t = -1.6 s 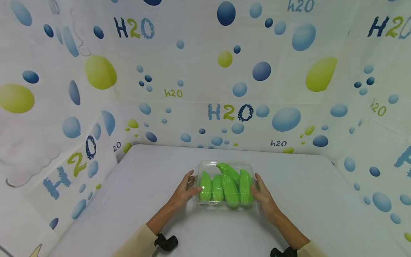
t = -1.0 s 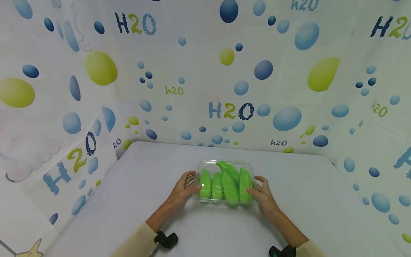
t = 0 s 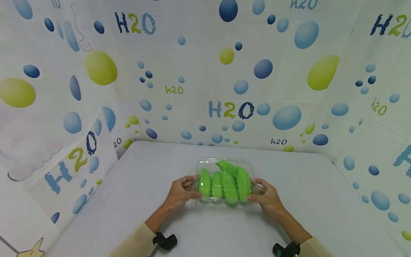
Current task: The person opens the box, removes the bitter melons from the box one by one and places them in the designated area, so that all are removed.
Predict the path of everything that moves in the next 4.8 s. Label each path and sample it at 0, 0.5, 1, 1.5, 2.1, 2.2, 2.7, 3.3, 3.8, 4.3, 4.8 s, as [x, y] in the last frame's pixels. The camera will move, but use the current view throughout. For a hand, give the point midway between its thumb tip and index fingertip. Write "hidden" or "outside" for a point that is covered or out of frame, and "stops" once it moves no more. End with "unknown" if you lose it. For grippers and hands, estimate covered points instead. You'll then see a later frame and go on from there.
green bitter melon: [243, 184] [243, 184] [243, 184] [243, 184] [243, 184] [243, 184] [243, 184] [243, 184] [243, 184] [242, 189] [241, 199]
green bitter melon: [229, 188] [229, 188] [229, 188] [229, 188] [229, 188] [229, 188] [229, 188] [229, 188] [229, 188] [228, 193] [225, 199]
green bitter melon: [227, 168] [227, 168] [227, 168] [227, 168] [227, 168] [227, 168] [227, 168] [227, 168] [227, 168] [225, 176] [226, 182]
left hand: [195, 185] [193, 192] [192, 195] [191, 196] [190, 192] [190, 190] [184, 173] [192, 166] [193, 169] [191, 171] [191, 172]
right hand: [243, 189] [245, 196] [246, 198] [246, 200] [244, 189] [246, 185] [247, 172] [251, 157] [251, 147] [246, 144] [247, 155]

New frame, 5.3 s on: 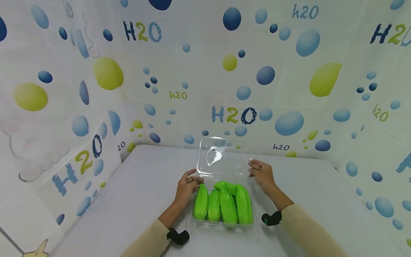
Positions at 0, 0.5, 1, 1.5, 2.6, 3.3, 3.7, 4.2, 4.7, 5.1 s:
green bitter melon: [243, 204] [243, 204] [241, 204] [241, 204] [241, 204] [241, 204] [238, 204] [238, 202] [237, 199] [238, 195]
right hand: [245, 165] [243, 168] [241, 171] [242, 171] [241, 177] [231, 188] [228, 191] [227, 191] [228, 185] [232, 178]

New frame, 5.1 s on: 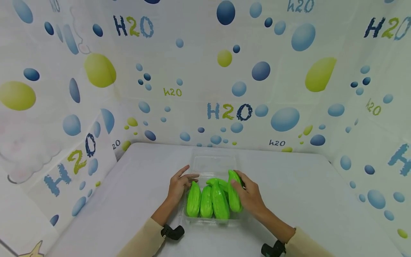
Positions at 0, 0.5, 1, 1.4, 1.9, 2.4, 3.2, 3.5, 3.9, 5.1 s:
green bitter melon: [234, 191] [239, 189] [240, 188] [245, 184] [251, 184] [254, 184] [254, 188] [253, 189] [252, 190] [247, 190]
right hand: [228, 174] [232, 171] [233, 170] [239, 167] [245, 167] [248, 168] [248, 172] [247, 173] [246, 174] [244, 174]

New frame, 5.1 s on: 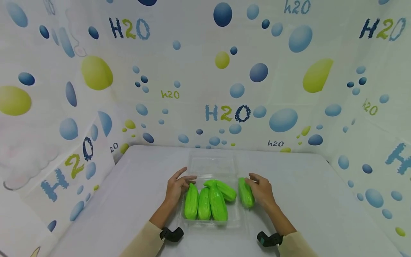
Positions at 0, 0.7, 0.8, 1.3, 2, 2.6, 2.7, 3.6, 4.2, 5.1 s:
green bitter melon: [218, 205] [218, 205] [218, 205] [218, 205] [217, 205] [218, 205] [218, 205] [219, 203] [219, 195] [236, 181]
right hand: [243, 175] [238, 175] [235, 175] [218, 185] [210, 191] [208, 190] [208, 190] [210, 191] [207, 180] [227, 165]

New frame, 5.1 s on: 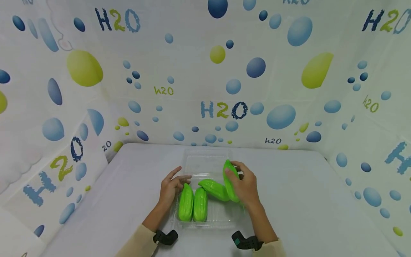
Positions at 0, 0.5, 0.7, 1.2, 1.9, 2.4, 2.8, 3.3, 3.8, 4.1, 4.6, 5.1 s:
green bitter melon: [231, 181] [238, 180] [241, 180] [249, 179] [254, 182] [256, 185] [257, 187] stops
right hand: [222, 165] [232, 165] [234, 166] [243, 165] [249, 169] [249, 173] [249, 176] [250, 177] [251, 176] [246, 172] [238, 167] [221, 171]

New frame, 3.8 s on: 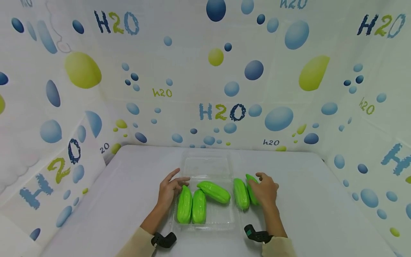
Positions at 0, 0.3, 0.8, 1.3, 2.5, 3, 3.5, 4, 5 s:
right hand: [249, 177] [245, 174] [237, 169] [220, 173] [206, 187] [204, 191] [205, 190] [205, 190] [204, 184]

